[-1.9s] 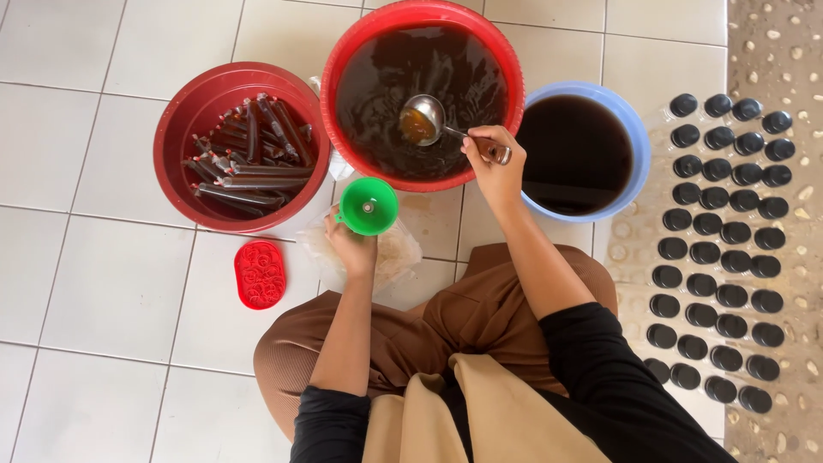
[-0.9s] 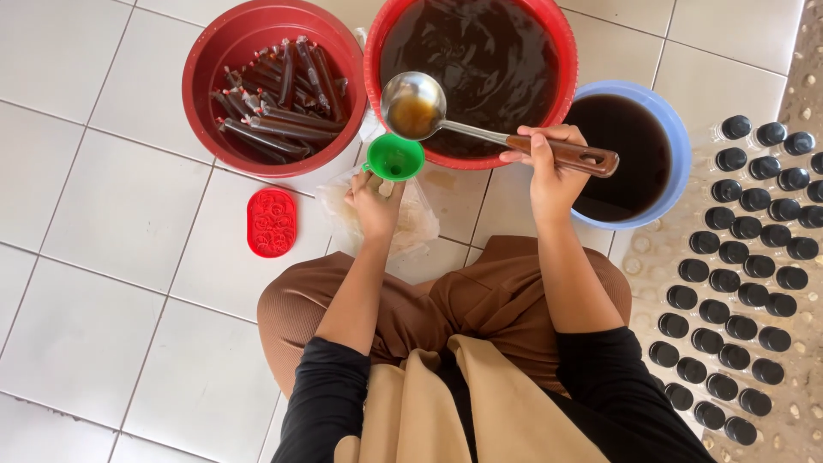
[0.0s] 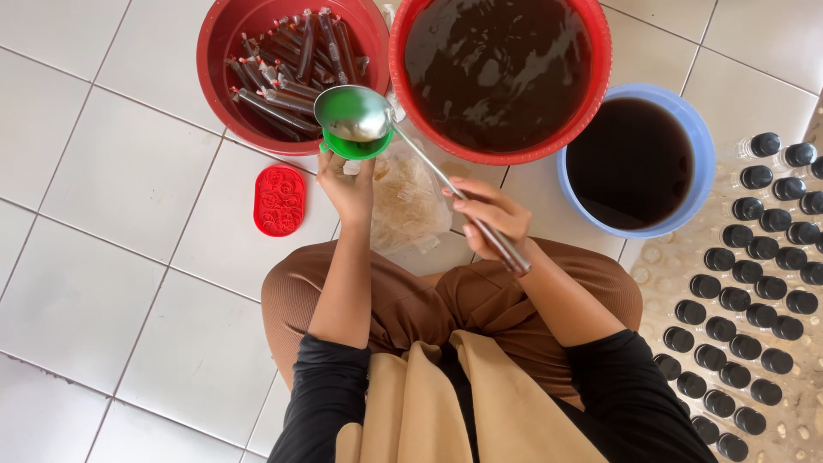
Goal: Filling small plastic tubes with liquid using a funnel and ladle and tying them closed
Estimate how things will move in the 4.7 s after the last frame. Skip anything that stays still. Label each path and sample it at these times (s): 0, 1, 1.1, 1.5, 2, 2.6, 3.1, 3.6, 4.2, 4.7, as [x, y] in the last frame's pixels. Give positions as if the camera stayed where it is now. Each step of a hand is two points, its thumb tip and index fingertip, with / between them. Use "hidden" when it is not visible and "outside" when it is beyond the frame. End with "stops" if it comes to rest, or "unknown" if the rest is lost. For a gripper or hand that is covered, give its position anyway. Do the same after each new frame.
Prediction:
metal ladle with wooden handle: [424, 161] [515, 95] [525, 106] [517, 112] [522, 114] [509, 127] [522, 132] [515, 114] [454, 154] [430, 159]
green plastic funnel: [356, 141] [368, 135] [370, 135] [378, 135] [378, 134] [387, 137] [401, 149] [409, 144] [407, 153] [394, 152]
left hand: [374, 147]/[363, 143] [381, 154]/[375, 156] [383, 155]/[376, 156] [388, 156]/[382, 159] [388, 155]/[381, 160] [395, 157]/[387, 161] [406, 165]/[400, 168] [415, 163]/[403, 171] [416, 158]/[401, 170] [401, 154]/[389, 165]
right hand: [463, 226]/[453, 209] [523, 143]/[519, 143] [537, 134]/[532, 137] [522, 135]/[518, 135] [538, 127]/[533, 131] [526, 132]/[521, 134] [534, 137]/[528, 139] [543, 129]/[536, 131] [485, 179]/[479, 181] [460, 202]/[456, 194]

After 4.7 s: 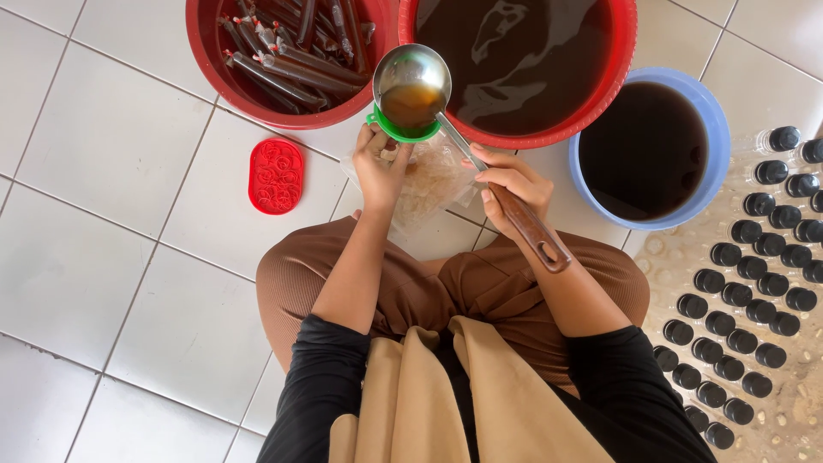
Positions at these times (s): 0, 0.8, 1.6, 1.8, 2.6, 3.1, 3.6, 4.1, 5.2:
metal ladle with wooden handle: [463, 147] [440, 150] [527, 108] [541, 113] [533, 140] [539, 160] stops
green plastic funnel: [406, 131] [389, 127] [394, 114] [390, 114] [384, 120] [390, 128] [443, 112] [434, 173] [404, 166]
left hand: [414, 135]/[400, 145] [402, 132]/[391, 138] [403, 133]/[393, 141] [399, 134]/[390, 142] [396, 143]/[387, 150] [399, 150]/[395, 155] [410, 157]/[410, 149] [402, 156]/[401, 153] [440, 139]/[440, 139]
right hand: [481, 191]/[476, 182] [458, 204]/[452, 197] [553, 127]/[542, 132] [567, 122]/[557, 123] [558, 168]/[549, 169] [515, 174]/[509, 178] [443, 149]/[450, 136] [436, 195]/[435, 178] [304, 184]/[295, 181]

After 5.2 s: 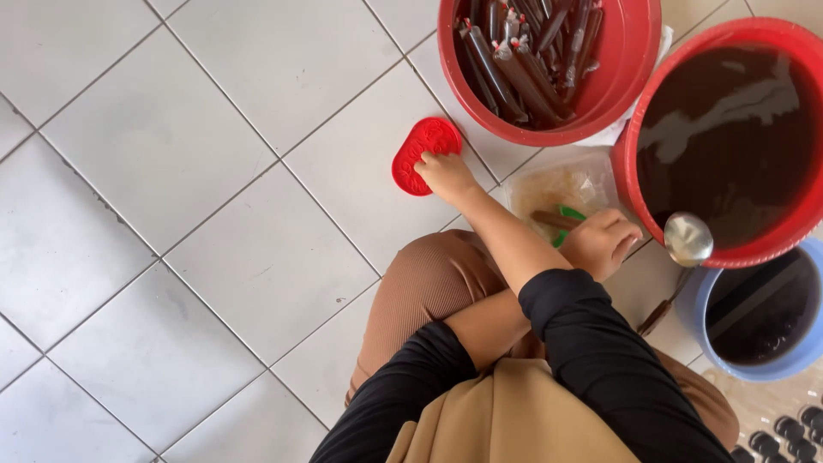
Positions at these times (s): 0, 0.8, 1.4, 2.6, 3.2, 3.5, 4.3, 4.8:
small clear plastic tube: [556, 221] [552, 241] [552, 245] [552, 244] [553, 244] [578, 266] [669, 346] [716, 405]
red rubber band: hidden hidden hidden [429, 169] [432, 165] [499, 238] [685, 311] [749, 391]
left hand: [638, 236]/[639, 236] [627, 256]/[628, 258] [625, 259]/[625, 262] [625, 259]/[628, 262] [629, 260]/[629, 262] [632, 243]/[631, 252] [723, 353]/[739, 344] [737, 394]/[734, 394]
right hand: [430, 179]/[424, 172] [422, 172]/[424, 170] [426, 169]/[426, 167] [438, 158]/[433, 157] [435, 175]/[434, 171] [508, 228]/[507, 223] [679, 313]/[685, 312] [750, 381]/[759, 397]

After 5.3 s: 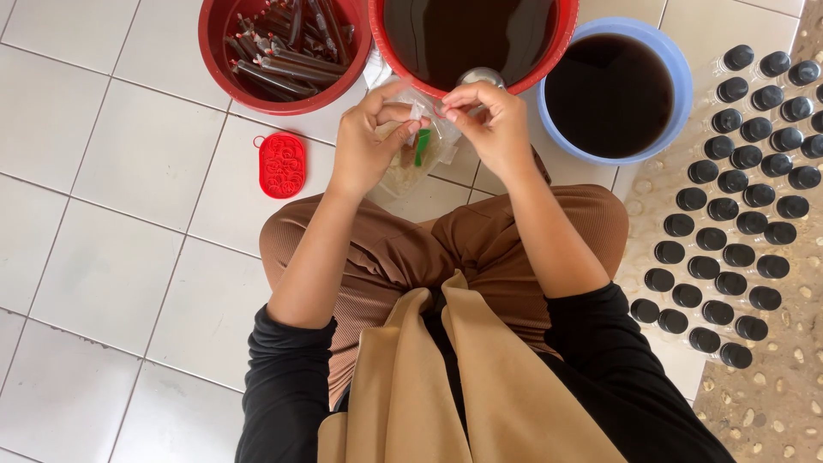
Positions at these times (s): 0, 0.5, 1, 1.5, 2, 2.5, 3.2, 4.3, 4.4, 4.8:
small clear plastic tube: [410, 145] [416, 163] [409, 146] [508, 158] [501, 67] [553, 91] hidden [412, 225] [420, 223] [433, 206]
red rubber band: [437, 113] [420, 128] [413, 123] [493, 186] [485, 112] [463, 143] [461, 155] [439, 181] [436, 182] [425, 190]
left hand: [421, 122]/[412, 80] [420, 130]/[420, 131] [382, 116]/[383, 117] [517, 148]/[512, 143] [471, 110]/[465, 105] [465, 107]/[466, 106] [447, 176]/[446, 172] [443, 180]/[439, 180] [439, 178]/[429, 178] [411, 180]/[405, 188]
right hand: [448, 110]/[444, 102] [414, 127]/[429, 113] [471, 113]/[469, 106] [408, 254]/[427, 248] [489, 165]/[499, 176] [484, 193]/[481, 205] [490, 142]/[497, 110] [423, 201]/[441, 129] [428, 195]/[444, 129] [424, 208]/[426, 132]

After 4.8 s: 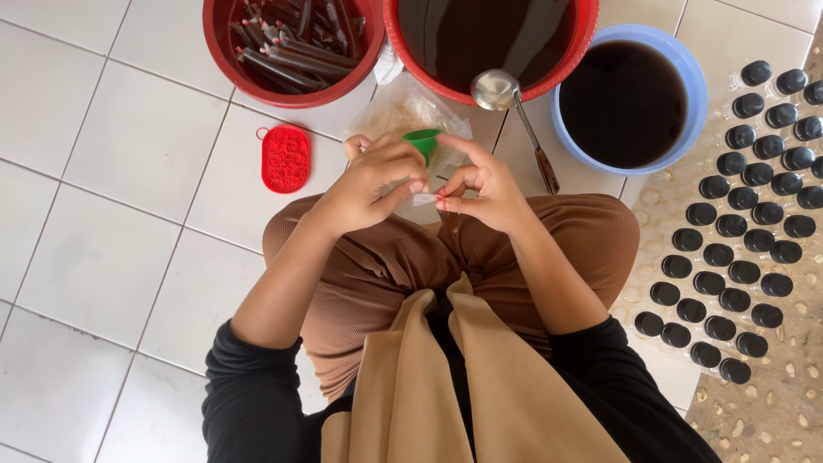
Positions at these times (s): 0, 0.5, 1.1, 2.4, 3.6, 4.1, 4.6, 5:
small clear plastic tube: [447, 213] [450, 217] [442, 204] [415, 177] [414, 202] [405, 174] [434, 197] [441, 184]
red rubber band: [440, 197] [436, 210] [433, 196] [418, 164] [430, 182] [423, 158] [440, 160] [444, 162]
left hand: [427, 187]/[420, 194] [443, 198]/[432, 203] [402, 187]/[384, 204] [428, 156]/[431, 145] [434, 190]/[426, 187] [405, 138]/[408, 151] [438, 160]/[438, 163] [451, 177]/[438, 158]
right hand: [436, 214]/[442, 135] [435, 217]/[431, 173] [443, 193]/[438, 200] [422, 167]/[419, 162] [423, 190]/[433, 186] [459, 160]/[448, 129] [436, 143]/[494, 95] [448, 139]/[502, 103]

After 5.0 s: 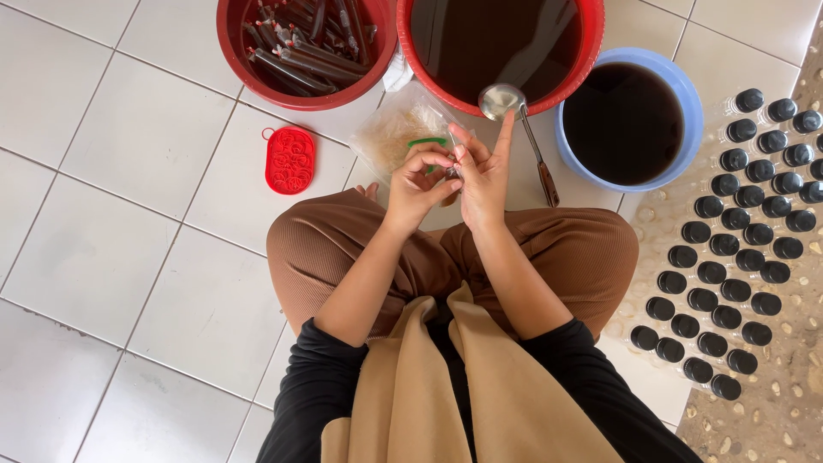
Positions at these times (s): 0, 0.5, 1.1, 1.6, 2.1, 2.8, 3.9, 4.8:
small clear plastic tube: [450, 190] [436, 206] [436, 211] [450, 192] [440, 191] [457, 206] [437, 213] [443, 189]
red rubber band: [454, 168] [449, 170] [443, 190] [446, 181] [440, 177] [441, 159] [432, 203] [457, 163]
left hand: [462, 184]/[449, 165] [452, 183]/[437, 168] [446, 190]/[451, 187] [431, 195]/[427, 202] [443, 154]/[446, 135] [454, 165]/[451, 140] [443, 217]/[434, 211] [452, 156]/[453, 163]
right hand: [459, 147]/[512, 115] [449, 169]/[521, 115] [431, 196]/[482, 120] [443, 173]/[465, 136] [438, 175]/[462, 179] [448, 176]/[450, 151] [431, 203]/[429, 203] [487, 164]/[491, 120]

